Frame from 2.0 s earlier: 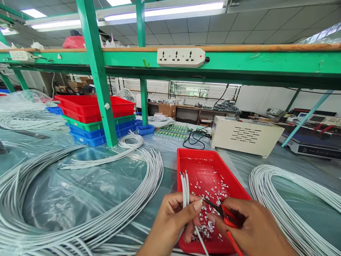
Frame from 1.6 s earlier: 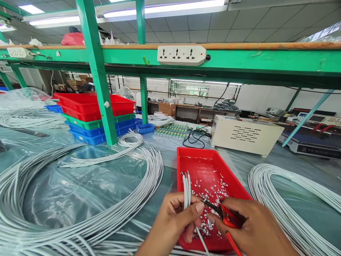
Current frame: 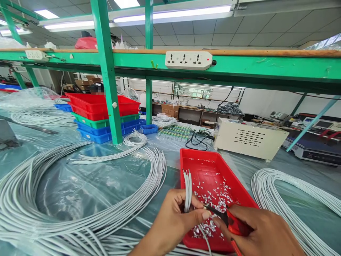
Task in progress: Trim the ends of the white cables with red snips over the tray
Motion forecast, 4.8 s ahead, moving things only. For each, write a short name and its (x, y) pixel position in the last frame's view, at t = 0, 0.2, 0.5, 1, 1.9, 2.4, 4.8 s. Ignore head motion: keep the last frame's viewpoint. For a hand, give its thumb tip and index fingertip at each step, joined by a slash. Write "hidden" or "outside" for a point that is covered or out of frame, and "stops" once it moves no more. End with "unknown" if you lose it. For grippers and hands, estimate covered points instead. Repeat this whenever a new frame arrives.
red-handled snips: hidden hidden hidden hidden (228, 207) (227, 206) (279, 222)
small bunch of white cables: (188, 195) (187, 199) (186, 197) (189, 202) (198, 207) (196, 201) (198, 190)
left hand: (213, 214)/(203, 214) (210, 210)/(202, 217) (207, 209)/(201, 217) (205, 206)/(202, 220) (206, 209)/(210, 218) (215, 214)/(211, 218) (216, 193)/(206, 191)

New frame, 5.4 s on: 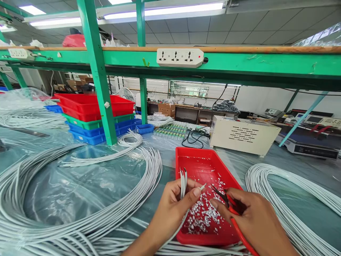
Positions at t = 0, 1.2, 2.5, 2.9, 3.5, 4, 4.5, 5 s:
red-handled snips: (229, 203) (227, 212) (225, 218) (227, 213) (230, 205) (231, 205) (230, 201) (231, 199)
small bunch of white cables: (184, 188) (189, 194) (182, 198) (180, 198) (194, 226) (198, 227) (192, 205) (193, 206)
left hand: (203, 188)/(204, 195) (210, 201)/(217, 214) (209, 209)/(199, 213) (200, 201)/(198, 209) (195, 206)/(202, 216) (200, 209)/(205, 215) (204, 205)/(205, 207) (211, 208)/(221, 214)
right hand: (214, 201)/(239, 216) (214, 209)/(243, 226) (215, 218)/(238, 235) unknown

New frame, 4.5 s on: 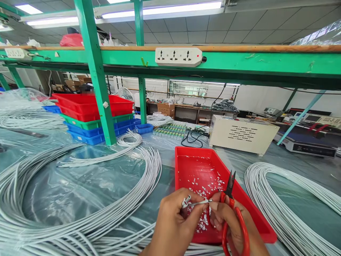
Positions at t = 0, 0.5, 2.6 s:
red-handled snips: (228, 199) (230, 197) (268, 217)
small bunch of white cables: (191, 203) (192, 204) (193, 187)
left hand: (203, 203)/(204, 206) (210, 207)/(219, 212) (214, 191)/(211, 191)
right hand: (208, 200)/(215, 210) (212, 195)/(213, 201) (245, 207)/(249, 215)

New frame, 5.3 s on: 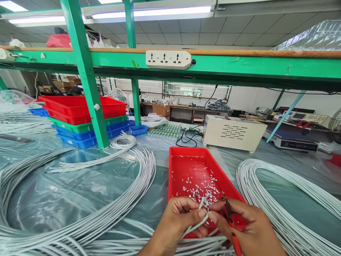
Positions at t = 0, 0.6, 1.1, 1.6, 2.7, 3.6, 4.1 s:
red-handled snips: (231, 220) (244, 214) (244, 213) (244, 212) (217, 209) (212, 215) (224, 208)
small bunch of white cables: (201, 215) (209, 218) (196, 196) (193, 194) (196, 203) (194, 202) (196, 199)
left hand: (209, 210)/(203, 216) (217, 227)/(206, 224) (201, 196)/(208, 207) (194, 190)/(196, 198) (202, 201)/(207, 212) (194, 206)/(197, 210) (196, 195)/(201, 209)
right hand: (210, 215)/(211, 220) (223, 213)/(219, 217) unknown

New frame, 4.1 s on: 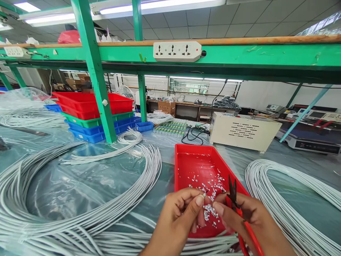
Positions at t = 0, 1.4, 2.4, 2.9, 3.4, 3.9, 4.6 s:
red-handled snips: (236, 210) (231, 204) (226, 200) (226, 200) (230, 197) (230, 204) (227, 199)
small bunch of white cables: (205, 198) (208, 203) (210, 206) (210, 205) stops
left hand: (205, 194)/(210, 209) (211, 206)/(210, 208) (210, 207)/(210, 210) (212, 204)/(213, 211) stops
right hand: (208, 210)/(215, 215) (207, 210)/(213, 208) (208, 204)/(213, 204) (212, 198)/(212, 202) (213, 193)/(214, 193) (207, 207)/(212, 201) (210, 197)/(213, 203)

